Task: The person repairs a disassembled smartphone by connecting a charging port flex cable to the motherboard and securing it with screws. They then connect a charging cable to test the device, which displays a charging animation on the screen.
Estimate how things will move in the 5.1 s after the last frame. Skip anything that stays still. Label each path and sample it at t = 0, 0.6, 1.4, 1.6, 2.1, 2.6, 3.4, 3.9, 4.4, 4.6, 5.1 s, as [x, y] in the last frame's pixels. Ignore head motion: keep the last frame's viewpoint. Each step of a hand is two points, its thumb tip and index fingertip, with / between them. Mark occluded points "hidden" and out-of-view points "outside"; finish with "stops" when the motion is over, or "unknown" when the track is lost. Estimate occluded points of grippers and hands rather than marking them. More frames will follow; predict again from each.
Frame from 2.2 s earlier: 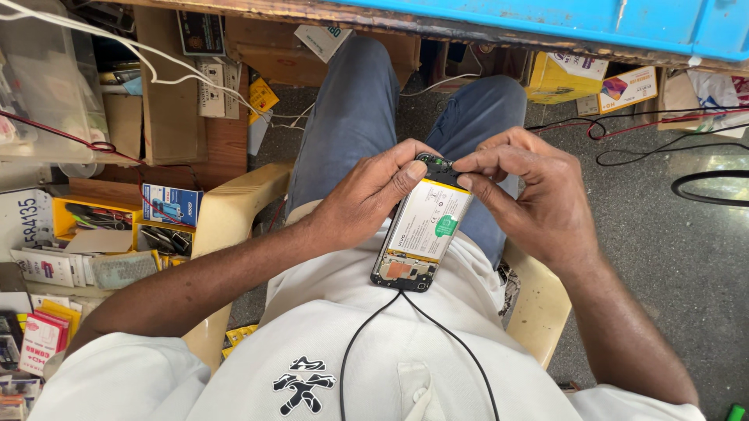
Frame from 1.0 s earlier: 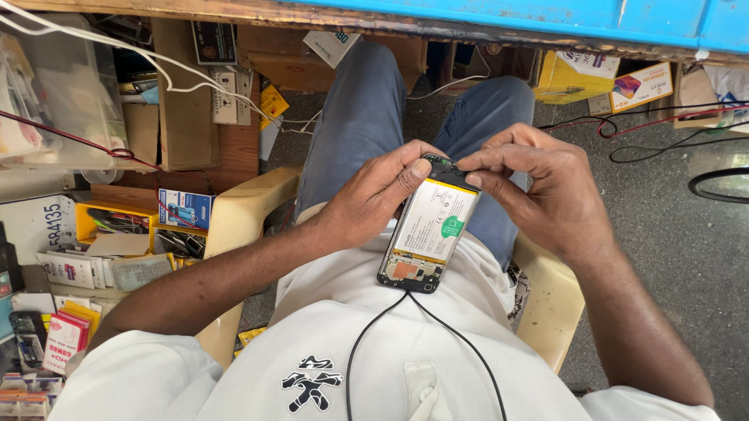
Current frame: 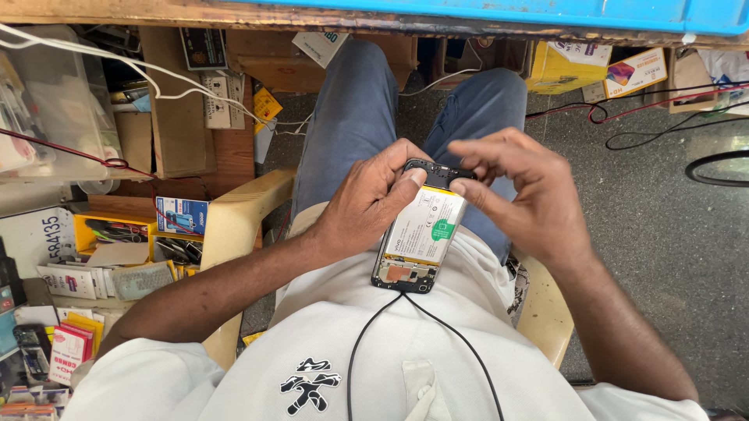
disassembled smartphone with exposed battery: [423, 227] [440, 201] [407, 84] outside outside outside outside outside outside outside outside
left hand: [420, 176]/[430, 180] [430, 174]/[443, 167] outside/[443, 11] outside outside outside outside outside outside outside outside
right hand: [459, 189]/[455, 159] [470, 179]/[475, 166] [554, 62]/[548, 24] outside outside outside outside outside outside outside outside

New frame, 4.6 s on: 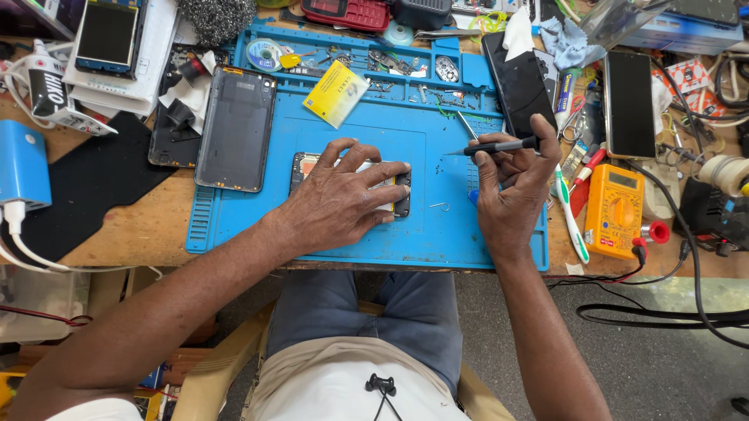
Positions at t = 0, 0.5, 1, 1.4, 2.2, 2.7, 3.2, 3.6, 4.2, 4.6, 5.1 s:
disassembled smartphone with exposed battery: [351, 186] [353, 187] [357, 188] [358, 188] [359, 188] [359, 192] [358, 195] [354, 198] [350, 203] [351, 206] [345, 209]
black and silver precision screwdriver: [495, 147] [506, 151] [483, 168] [483, 167] [449, 158] [450, 157] [440, 153] [437, 158] [443, 162] [438, 163] [481, 146]
left hand: [389, 223]/[401, 197] [391, 227]/[398, 205] [393, 229]/[403, 209] [393, 229]/[404, 211] [393, 229]/[402, 209] [394, 229]/[403, 209] [393, 232]/[403, 211] [387, 235]/[398, 215] [382, 240]/[398, 220] [383, 243]/[395, 223] [379, 245]/[393, 224]
right hand: [479, 155]/[531, 124] [489, 160]/[553, 133] [468, 177]/[526, 144] [468, 176]/[524, 142] [430, 171]/[453, 118] [425, 166]/[450, 123] [418, 174]/[437, 122] [419, 177]/[432, 128] [428, 187]/[446, 132] [429, 190]/[436, 140] [465, 171]/[525, 124]

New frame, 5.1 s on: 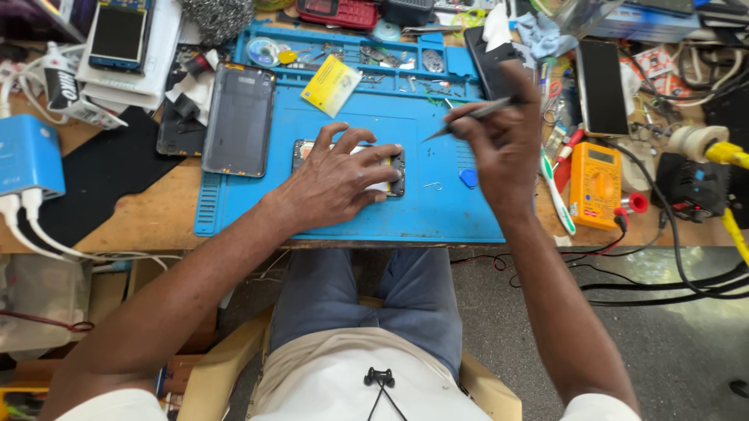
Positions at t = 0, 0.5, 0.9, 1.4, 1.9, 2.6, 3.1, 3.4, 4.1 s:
black and silver precision screwdriver: [472, 117] [479, 138] [473, 146] [468, 147] [467, 147] [431, 154] [427, 147] [435, 151] [432, 145]
right hand: [458, 122]/[509, 68] [463, 140]/[511, 102] [460, 143]/[512, 104] [453, 145]/[500, 106] [452, 143]/[499, 104] [427, 167]/[430, 123] [416, 163]/[416, 114] [417, 151]/[439, 103] [418, 160]/[431, 107]

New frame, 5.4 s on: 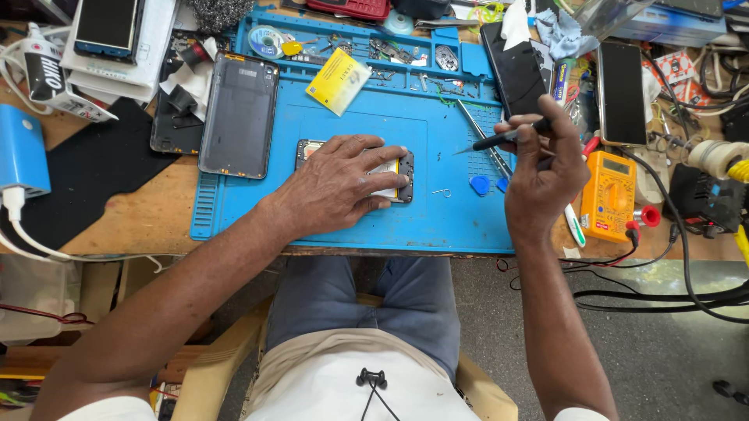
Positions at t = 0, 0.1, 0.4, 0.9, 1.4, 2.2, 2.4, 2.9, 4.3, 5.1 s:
black and silver precision screwdriver: [501, 138] [493, 146] [496, 130] [496, 129] [500, 128] [461, 111] [454, 111] [453, 110] [452, 112] [425, 126]
left hand: [384, 208]/[403, 189] [382, 208]/[401, 189] [384, 208]/[403, 186] [386, 208]/[404, 183] [387, 200]/[395, 168] [384, 186]/[390, 157] [386, 187]/[390, 153] [387, 191]/[393, 146] [394, 200]/[394, 149] [392, 159]/[395, 143]
right hand: [522, 128]/[547, 104] [506, 138]/[529, 108] [481, 135]/[541, 99] [480, 131]/[539, 100] [486, 126]/[546, 94] [447, 98]/[498, 58] [438, 104]/[484, 64] [436, 103]/[483, 62] [430, 112]/[485, 71] [403, 130]/[420, 79]

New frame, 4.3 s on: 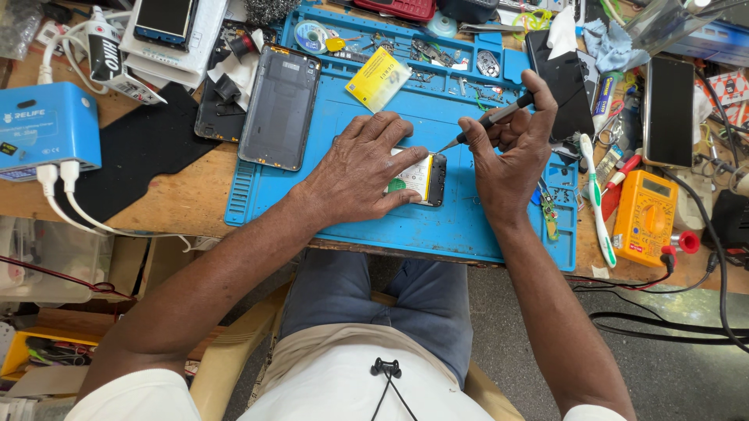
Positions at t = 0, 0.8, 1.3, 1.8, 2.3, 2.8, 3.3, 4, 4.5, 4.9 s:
black and silver precision screwdriver: [486, 123] [458, 135] [455, 130] [452, 130] [455, 133] [458, 136] [550, 129] [529, 157] [506, 146] [504, 155]
left hand: [419, 206]/[423, 155] [419, 164]/[424, 148] [414, 162]/[424, 146] [416, 185]/[417, 149] [419, 196]/[418, 150] [418, 198]/[413, 155] [415, 199]/[413, 153] [416, 199]/[415, 156] [418, 182]/[429, 154] [418, 179]/[430, 153]
right hand: [463, 120]/[524, 84] [435, 137]/[458, 88] [440, 128]/[465, 82] [441, 140]/[454, 90] [439, 138]/[457, 88] [438, 135]/[465, 87] [537, 122]/[620, 87] [517, 152]/[578, 125] [500, 139]/[549, 110] [500, 146]/[546, 118]

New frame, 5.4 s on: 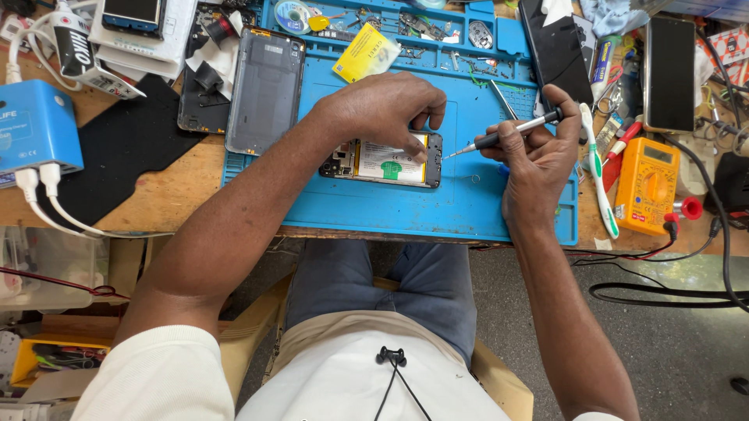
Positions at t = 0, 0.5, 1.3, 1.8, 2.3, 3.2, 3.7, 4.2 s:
black and silver precision screwdriver: [504, 133] [495, 124] [501, 126] [497, 129] [464, 129] [464, 120] [453, 117] [455, 116]
left hand: [418, 161]/[427, 128] [414, 164]/[426, 129] [434, 148]/[422, 130] [427, 138]/[425, 128] [421, 140]/[424, 127] [414, 148]/[423, 132] stops
right hand: [504, 123]/[547, 91] [491, 115]/[530, 88] [495, 118]/[539, 89] [485, 127]/[530, 98] [452, 138]/[472, 92] [442, 122]/[471, 74] [436, 136]/[450, 78] [428, 131]/[442, 75]

